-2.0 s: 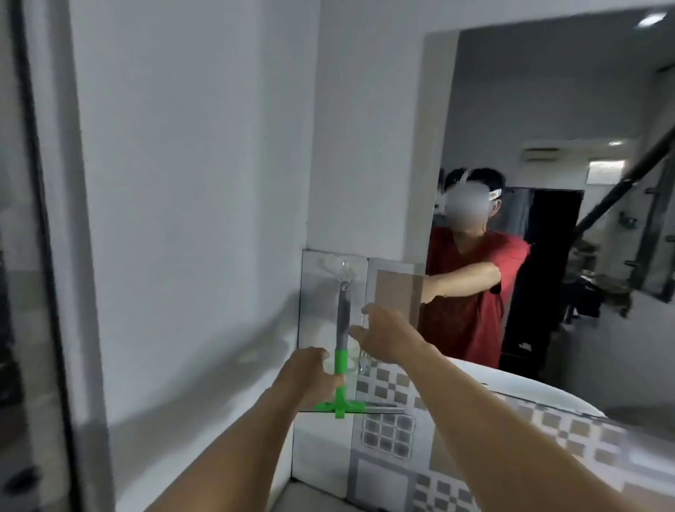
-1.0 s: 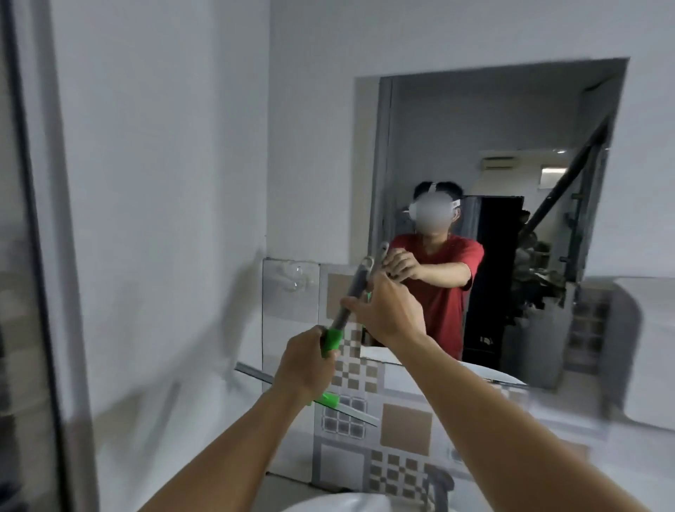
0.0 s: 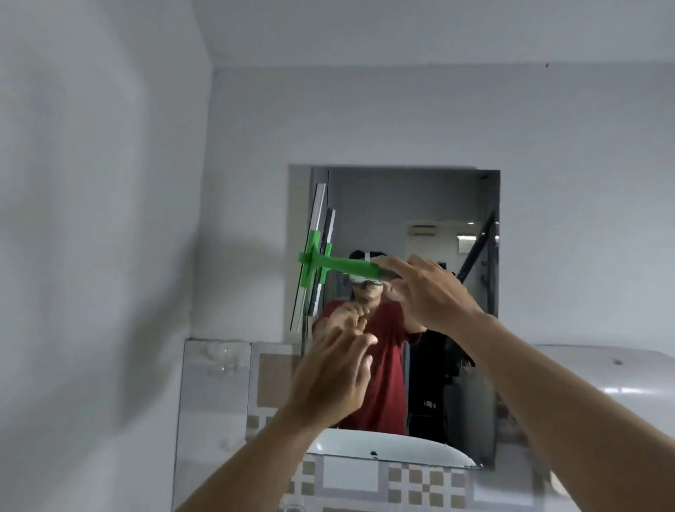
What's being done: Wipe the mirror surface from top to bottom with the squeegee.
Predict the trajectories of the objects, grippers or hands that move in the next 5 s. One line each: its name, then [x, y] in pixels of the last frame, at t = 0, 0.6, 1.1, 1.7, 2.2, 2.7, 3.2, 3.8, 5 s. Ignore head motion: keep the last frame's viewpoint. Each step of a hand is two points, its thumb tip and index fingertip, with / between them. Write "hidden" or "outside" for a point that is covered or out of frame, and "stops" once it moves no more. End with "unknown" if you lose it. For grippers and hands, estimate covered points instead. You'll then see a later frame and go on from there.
green and gray squeegee: [359, 268] [346, 232] [406, 228] [469, 257] [432, 304] [369, 302] [369, 314] [436, 315] [403, 396]
left hand: [366, 356]/[371, 340] [335, 357]/[348, 315] [336, 359]/[347, 316] [334, 363]/[344, 320] [331, 382]/[336, 339] [328, 400]/[332, 355] [326, 412]/[324, 367] [336, 351]/[332, 328] [342, 282]/[352, 245]
right hand: [393, 277]/[373, 254] [385, 234]/[355, 214] [451, 242]/[423, 218] [485, 299]/[481, 260] [413, 345]/[446, 305] [365, 337]/[386, 299] [406, 359]/[382, 308] [486, 344]/[453, 301] [370, 420]/[414, 401]

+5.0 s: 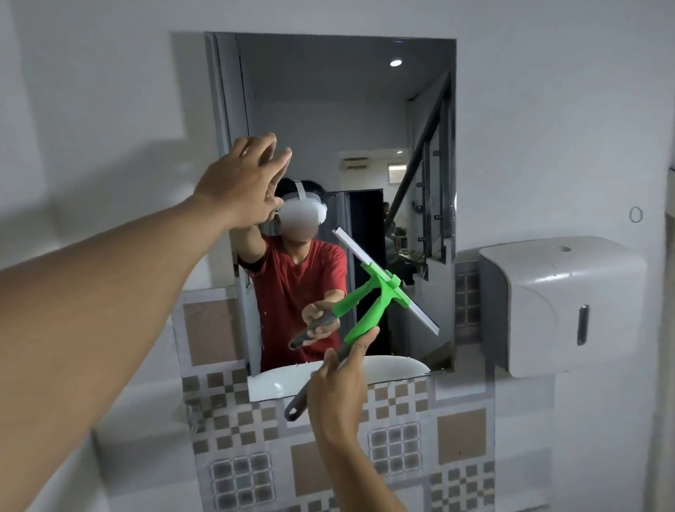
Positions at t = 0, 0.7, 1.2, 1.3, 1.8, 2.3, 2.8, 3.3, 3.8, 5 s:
green and gray squeegee: [366, 321] [306, 318] [358, 321] [370, 320] [428, 328] [396, 379] [327, 379] [348, 384] [414, 375] [419, 437]
left hand: [276, 201]/[282, 151] [271, 200]/[281, 150] [271, 214]/[275, 172] [279, 234]/[278, 195] [282, 245]/[276, 208] [283, 249]/[274, 199] [282, 248]/[278, 196] [281, 249]/[276, 201] [300, 295]/[301, 245] [329, 329]/[338, 274]
right hand: [331, 355]/[378, 324] [336, 375]/[318, 319] [412, 343]/[372, 305] [421, 345]/[389, 305] [461, 383]/[448, 322] [373, 429]/[408, 379] [327, 439]/[345, 375] [396, 402]/[359, 366] [463, 400]/[434, 362] [433, 502]/[440, 429]

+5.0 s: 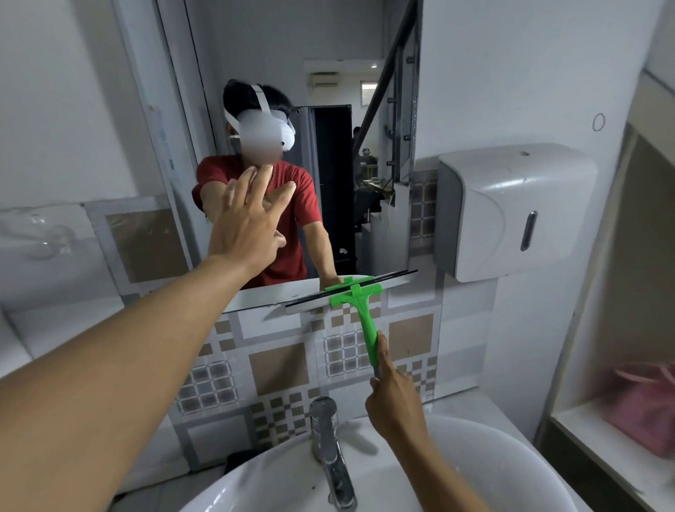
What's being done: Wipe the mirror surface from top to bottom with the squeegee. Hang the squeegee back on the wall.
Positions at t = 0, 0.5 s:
green and gray squeegee: [370, 338] [389, 367]
left hand: [280, 241]/[286, 180] [295, 254]/[293, 191]
right hand: [380, 389]/[389, 330] [409, 424]/[407, 355]

